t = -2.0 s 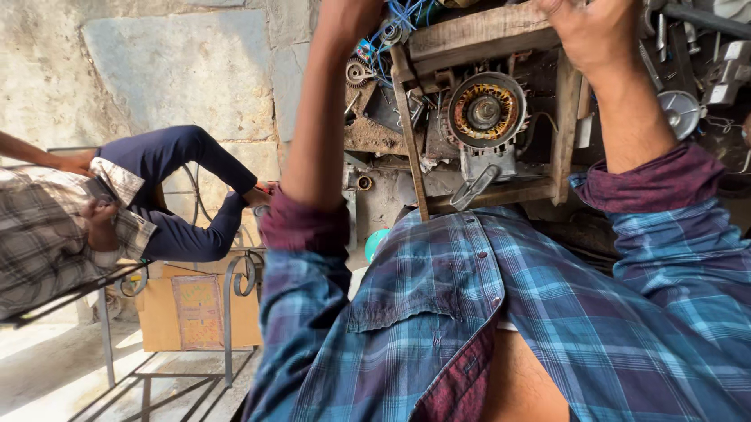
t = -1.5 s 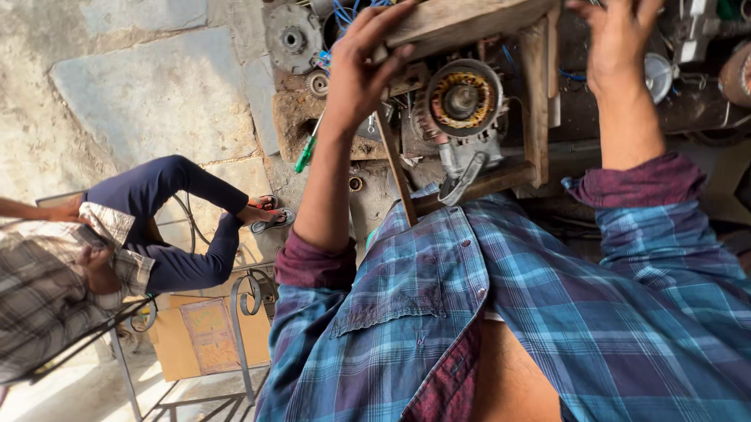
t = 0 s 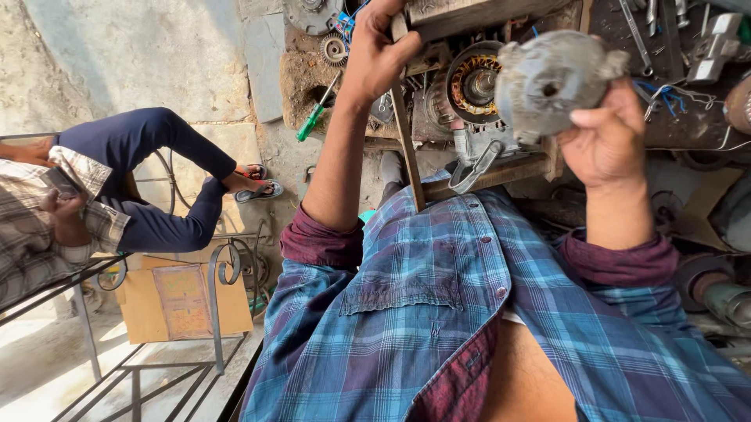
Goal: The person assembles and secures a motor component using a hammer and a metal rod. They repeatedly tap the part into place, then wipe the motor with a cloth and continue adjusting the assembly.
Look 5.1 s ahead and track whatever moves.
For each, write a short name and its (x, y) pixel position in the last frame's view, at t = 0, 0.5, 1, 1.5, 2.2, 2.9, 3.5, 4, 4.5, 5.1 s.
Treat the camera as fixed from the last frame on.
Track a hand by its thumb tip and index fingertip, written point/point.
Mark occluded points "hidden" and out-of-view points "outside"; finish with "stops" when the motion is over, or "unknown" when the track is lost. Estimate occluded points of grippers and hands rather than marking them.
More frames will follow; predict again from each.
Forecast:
wooden stool frame: (487, 64) (477, 57) (476, 57) (477, 59) (471, 64) (474, 65) (472, 62) (476, 69) (482, 68) (473, 64)
round grey motor end cover: (554, 87) (479, 82) (471, 76) (486, 58) (467, 83) (474, 79) (463, 84) (477, 91) (482, 85) (489, 82)
left hand: (409, 38)/(414, 4) (409, 30)/(404, 15) (409, 29)/(406, 21) (417, 27)/(413, 21) (413, 42)/(407, 18) (408, 40)/(403, 29) (413, 35)/(407, 16) (413, 33)/(409, 23) (414, 35)/(408, 23) (411, 35)/(405, 31)
right hand: (581, 115)/(598, 44) (507, 103)/(533, 51) (452, 125)/(492, 40) (468, 98)/(535, 32) (444, 127)/(511, 26) (460, 123)/(526, 37) (472, 146)/(446, 89) (499, 127)/(493, 122) (458, 137)/(499, 67) (487, 138)/(510, 67)

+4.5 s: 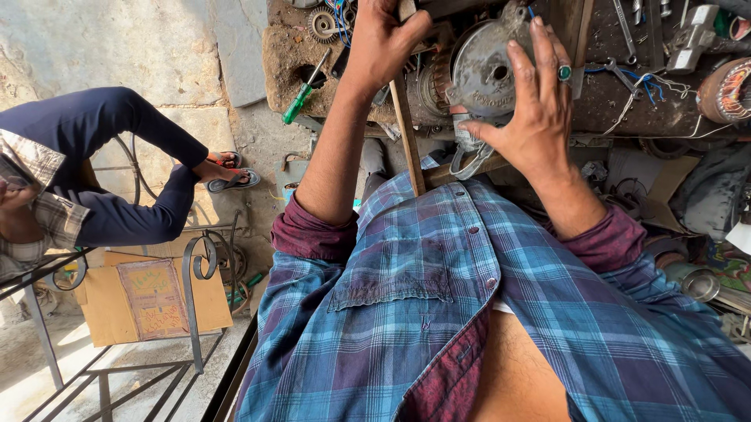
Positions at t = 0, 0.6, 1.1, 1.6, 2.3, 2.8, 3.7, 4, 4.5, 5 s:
wooden stool frame: (490, 53) (482, 48) (486, 44) (483, 38) (489, 35) (510, 17) (512, 33) (516, 25) (521, 22) (527, 19)
electric motor body: (467, 96) (467, 96) (467, 96) (467, 96) (472, 88) (480, 111) (477, 137) (480, 132) stops
round grey motor end cover: (498, 70) (510, 68) (492, 69) (488, 57) (491, 67) (489, 74) (492, 76) (496, 64) (506, 60) (505, 63)
left hand: (421, 16)/(415, 3) (418, 17)/(412, 11) (415, 20)/(412, 2) (408, 18)/outside (417, 31)/outside (443, 63)/outside (490, 111)/(479, 69) (509, 72)/(485, 27) (500, 53)/(497, 20) (504, 50)/(492, 31)
right hand: (463, 125)/(510, 52) (495, 125)/(524, 53) (500, 128)/(492, 58) (494, 120)/(496, 34) (470, 112)/(500, 21) (472, 82)/(491, 36) (489, 68)/(510, 35) (495, 61)/(512, 32) (513, 51)/(516, 35) (510, 59)/(521, 41)

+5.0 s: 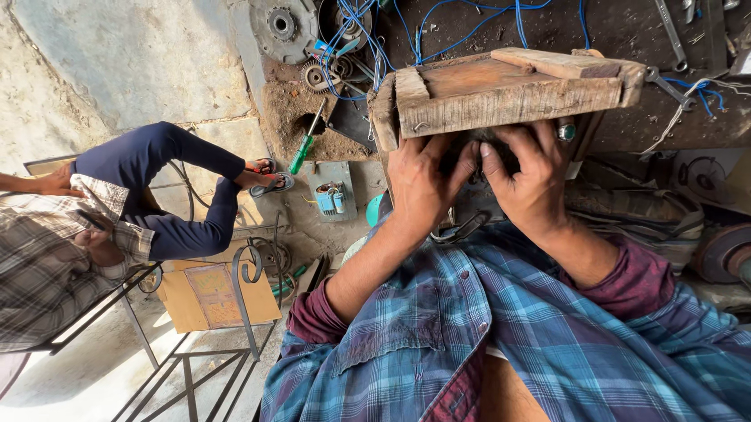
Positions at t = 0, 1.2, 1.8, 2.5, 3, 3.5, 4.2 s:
wooden stool frame: (502, 111) (509, 114) (508, 103) (492, 122) (511, 112) (519, 106) (525, 108)
electric motor body: (472, 199) (474, 195) (485, 176) (479, 153) (492, 183) (489, 177) (493, 191)
round grey motor end cover: (479, 158) (483, 158) (495, 142) (504, 141) (499, 141) (508, 147) (507, 155)
left hand: (474, 150)/(461, 130) (477, 144)/(472, 123) (479, 132)/(472, 101) (455, 175)/(453, 156) (492, 145)/(483, 103) (488, 137)/(500, 105) (496, 158)/(516, 119)
right hand: (488, 147)/(499, 129) (491, 141)/(504, 127) (507, 118)/(508, 100) (484, 161)/(500, 114) (491, 154)/(511, 119) (509, 143)/(530, 111) (508, 139)/(517, 112)

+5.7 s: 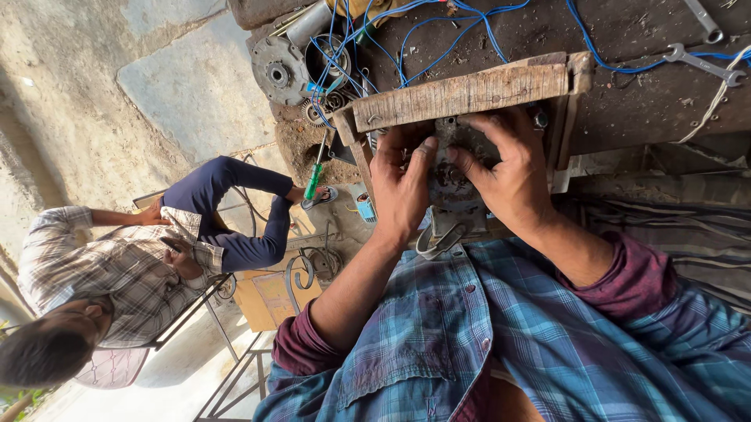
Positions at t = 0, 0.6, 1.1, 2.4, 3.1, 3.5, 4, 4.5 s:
wooden stool frame: (464, 123) (457, 121) (464, 121) (467, 122) (480, 126) (478, 138) (484, 128) (481, 123)
round grey motor end cover: (449, 166) (442, 166) (448, 171) (446, 176) (450, 178) (463, 183) (458, 180) (456, 175)
left hand: (428, 142)/(428, 127) (436, 140)/(427, 122) (434, 158)/(431, 147) (432, 166)/(427, 155) (441, 166)/(437, 143) (454, 166)/(437, 133) (457, 170)/(442, 136) (455, 169)/(429, 125)
right hand: (448, 154)/(464, 120) (451, 150)/(456, 116) (455, 159)/(462, 137) (454, 161)/(468, 145) (465, 163)/(478, 146) (478, 165)/(483, 156) (475, 163)/(484, 144) (476, 147)/(482, 136)

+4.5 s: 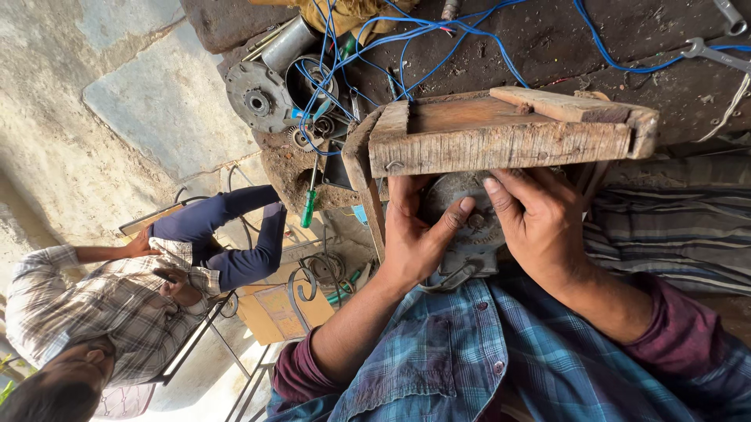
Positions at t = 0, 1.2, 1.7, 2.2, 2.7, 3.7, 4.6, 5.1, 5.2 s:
wooden stool frame: (493, 152) (490, 149) (494, 151) (486, 147) (485, 144) (470, 171) (496, 154) stops
electric motor body: (467, 246) (465, 240) (470, 244) (470, 242) (461, 233) (477, 205) (489, 225) stops
round grey motor end cover: (469, 211) (467, 210) (469, 214) (469, 210) (466, 198) (497, 164) (484, 190) stops
left hand: (468, 207)/(434, 157) (462, 200)/(437, 169) (459, 199)/(424, 174) (461, 194)/(456, 160) (443, 174)/(457, 150) (490, 183)/(474, 134) (478, 229)/(499, 147) (480, 228)/(493, 150) (479, 228)/(492, 150)
right hand: (489, 180)/(494, 165) (478, 182)/(484, 168) (481, 182)/(485, 165) (482, 174)/(481, 155) (485, 162)/(481, 147) (537, 129)/(534, 118) (502, 213)/(518, 198) (512, 210)/(523, 203) (519, 210)/(535, 203)

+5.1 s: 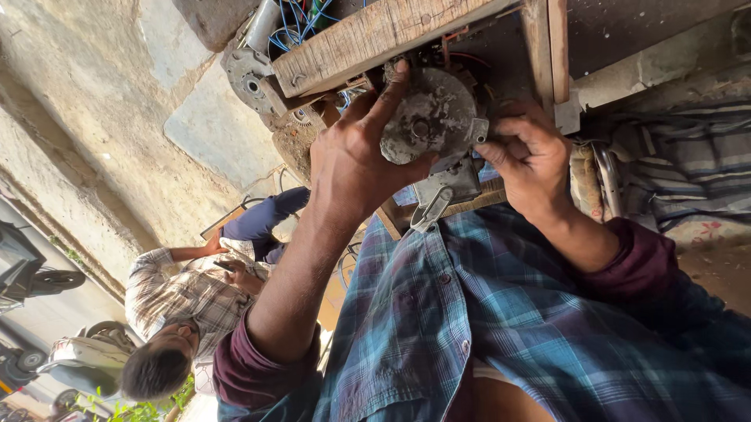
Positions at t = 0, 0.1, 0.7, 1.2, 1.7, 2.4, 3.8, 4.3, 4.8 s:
wooden stool frame: (422, 76) (422, 76) (423, 76) (431, 71) (445, 70) (451, 73) (442, 45) (436, 56) (436, 56)
electric motor body: (440, 162) (440, 161) (443, 165) (446, 154) (456, 139) (459, 139) (449, 134) (435, 140) (435, 140)
round grey motor end cover: (427, 120) (426, 119) (429, 121) (434, 116) (437, 107) (443, 103) (435, 105) (411, 125) (399, 129)
claw hammer: hidden hidden hidden hidden hidden hidden outside (745, 12) (520, 138)
left hand: (432, 164)/(403, 59) (431, 164)/(402, 59) (434, 166)/(401, 64) (439, 161)/(407, 58) (443, 154)/(394, 64) (420, 126)/(360, 68) (439, 136)/(405, 66) (418, 151)/(380, 91) (409, 150)/(369, 92)
right hand: (478, 145)/(488, 134) (481, 141)/(496, 128) (474, 141)/(491, 138) (491, 133)/(507, 123) (482, 105)/(495, 86) (489, 100)/(507, 97) unknown

